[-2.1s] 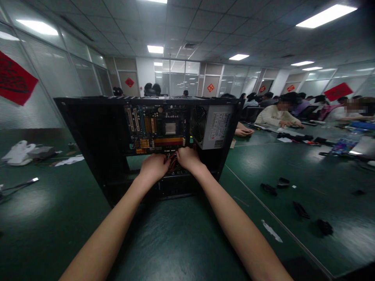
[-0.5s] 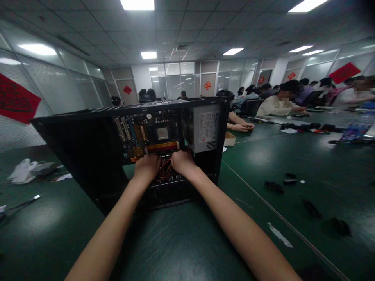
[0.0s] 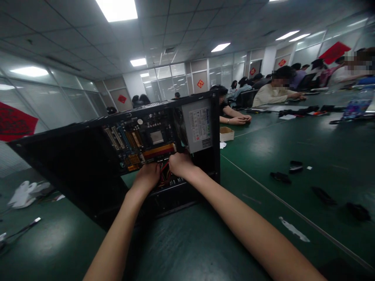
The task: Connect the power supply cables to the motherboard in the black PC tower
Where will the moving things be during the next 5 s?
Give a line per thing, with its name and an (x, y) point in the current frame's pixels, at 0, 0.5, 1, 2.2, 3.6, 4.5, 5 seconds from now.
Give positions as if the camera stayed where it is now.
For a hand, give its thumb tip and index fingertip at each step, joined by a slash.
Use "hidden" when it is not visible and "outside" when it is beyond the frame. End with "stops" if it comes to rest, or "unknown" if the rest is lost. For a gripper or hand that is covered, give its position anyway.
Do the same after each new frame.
left hand: (159, 165)/(160, 170) (160, 165)/(161, 171) (161, 166)/(161, 173) (162, 166)/(161, 173) (160, 177)/(162, 173) stops
right hand: (172, 163)/(172, 164) (168, 171)/(169, 168) (167, 173)/(169, 171) stops

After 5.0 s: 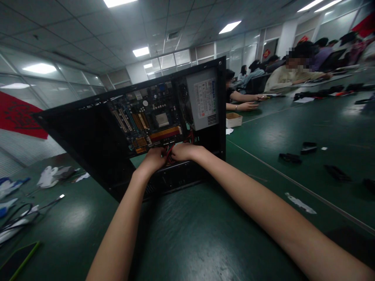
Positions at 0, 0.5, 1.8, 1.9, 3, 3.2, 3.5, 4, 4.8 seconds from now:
right hand: (172, 157)/(173, 155) (172, 156)/(171, 154) (172, 157)/(173, 155) (172, 157)/(173, 156) (171, 156)/(172, 156) (170, 157)/(172, 156) (170, 158)/(174, 157) (169, 161)/(174, 163) (170, 160)/(174, 164)

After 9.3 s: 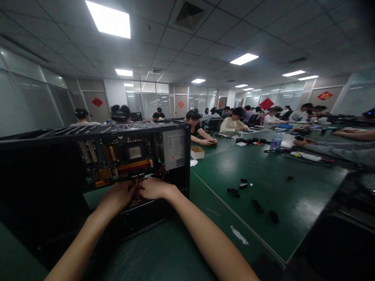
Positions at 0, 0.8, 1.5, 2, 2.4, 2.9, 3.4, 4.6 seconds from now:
black PC tower case: (108, 180) (108, 180) (108, 180) (110, 174) (105, 174) (107, 177) (104, 184) (90, 196)
multicolored power supply cable bundle: (136, 190) (136, 188) (135, 188) (143, 186) (139, 186) (134, 193) stops
left hand: (134, 186)/(134, 189) (134, 185)/(135, 189) (134, 188)/(135, 190) (143, 201)/(138, 207) (135, 214)/(137, 202) (134, 214)/(138, 200) (134, 212)/(136, 203) (110, 213)/(116, 215)
right hand: (139, 191)/(138, 192) (136, 187)/(137, 186) (138, 190)/(142, 187) (144, 216)/(149, 203) (138, 214)/(144, 204) (149, 209)/(158, 197) (146, 212)/(160, 197) (128, 218)/(147, 212)

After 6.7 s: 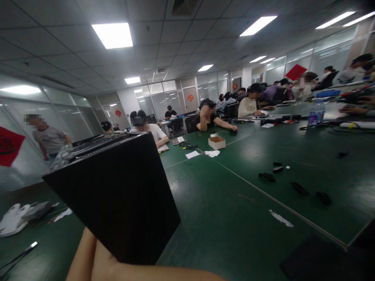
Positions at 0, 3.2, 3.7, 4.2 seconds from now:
black PC tower case: hidden (125, 178) (133, 176) (136, 174)

